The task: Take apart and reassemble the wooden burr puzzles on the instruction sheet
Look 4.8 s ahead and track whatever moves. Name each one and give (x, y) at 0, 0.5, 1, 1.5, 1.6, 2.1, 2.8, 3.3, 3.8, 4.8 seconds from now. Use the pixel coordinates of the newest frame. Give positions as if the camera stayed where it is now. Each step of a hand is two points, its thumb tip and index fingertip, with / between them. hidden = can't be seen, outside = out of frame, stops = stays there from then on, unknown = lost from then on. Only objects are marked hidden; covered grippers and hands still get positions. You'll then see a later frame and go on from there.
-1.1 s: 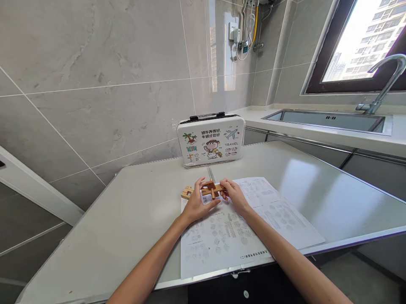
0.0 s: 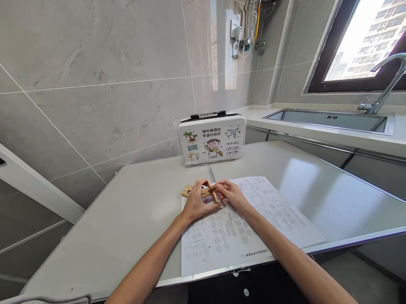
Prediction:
brown wooden slotted puzzle piece: (206, 193) (207, 192) (206, 192) (208, 186) (207, 187) (204, 189) (208, 195) (208, 194) (204, 184) (204, 183)
left hand: (221, 205)/(211, 184) (222, 207)/(214, 184) (220, 202)/(208, 180) (213, 196)/(211, 178) (213, 197)/(212, 178) (219, 200)/(210, 178) (223, 208)/(214, 184) (223, 207)/(208, 177) (203, 182)/(207, 179) (201, 181)/(208, 182)
right hand: (217, 185)/(216, 186) (217, 185)/(216, 184) (216, 186)/(213, 187) (219, 180)/(219, 192) (215, 184)/(220, 195) (216, 183)/(216, 192) (217, 184)/(217, 191) (221, 179)/(220, 187) (218, 183)/(223, 188) (214, 190)/(213, 181)

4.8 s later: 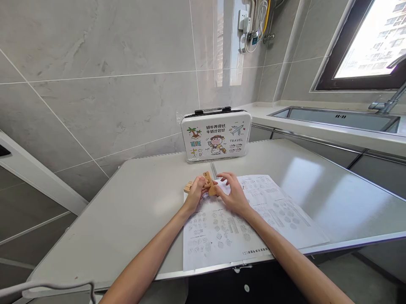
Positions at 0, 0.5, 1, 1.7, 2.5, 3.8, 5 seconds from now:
brown wooden C-notched puzzle piece: (215, 184) (216, 182) (218, 183) (220, 185) (221, 178) (217, 189) (215, 190)
brown wooden slotted puzzle piece: (207, 179) (209, 182) (208, 184) (208, 187) (203, 186) (204, 188) (202, 189)
left hand: (203, 177)/(211, 178) (212, 184)/(212, 178) (212, 181)/(218, 180) (214, 184)/(216, 180) (210, 183)/(207, 178) (208, 186)/(205, 180) (182, 175)/(183, 176)
right hand: (217, 186)/(216, 177) (216, 191)/(212, 183) (216, 189)/(215, 188) (214, 188)/(215, 188) (222, 180)/(222, 187) (218, 185)/(221, 193) (220, 186)/(225, 193)

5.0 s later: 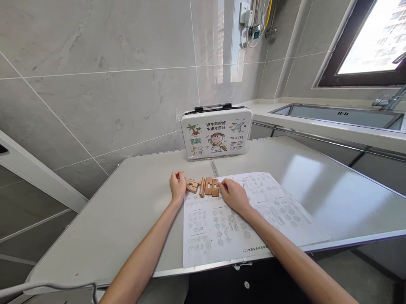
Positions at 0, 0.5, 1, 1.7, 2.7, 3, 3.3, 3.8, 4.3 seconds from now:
left hand: (181, 172)/(183, 173) (184, 173)/(185, 174) (187, 173)/(188, 175) (193, 174)/(193, 176) (192, 175)/(195, 175) (192, 174)/(195, 175) (200, 180)/(197, 175) (197, 178)/(196, 177) (196, 180)/(195, 177)
right hand: (220, 183)/(225, 191) (223, 177)/(227, 185) (230, 179)/(235, 187) (233, 184)/(237, 191) stops

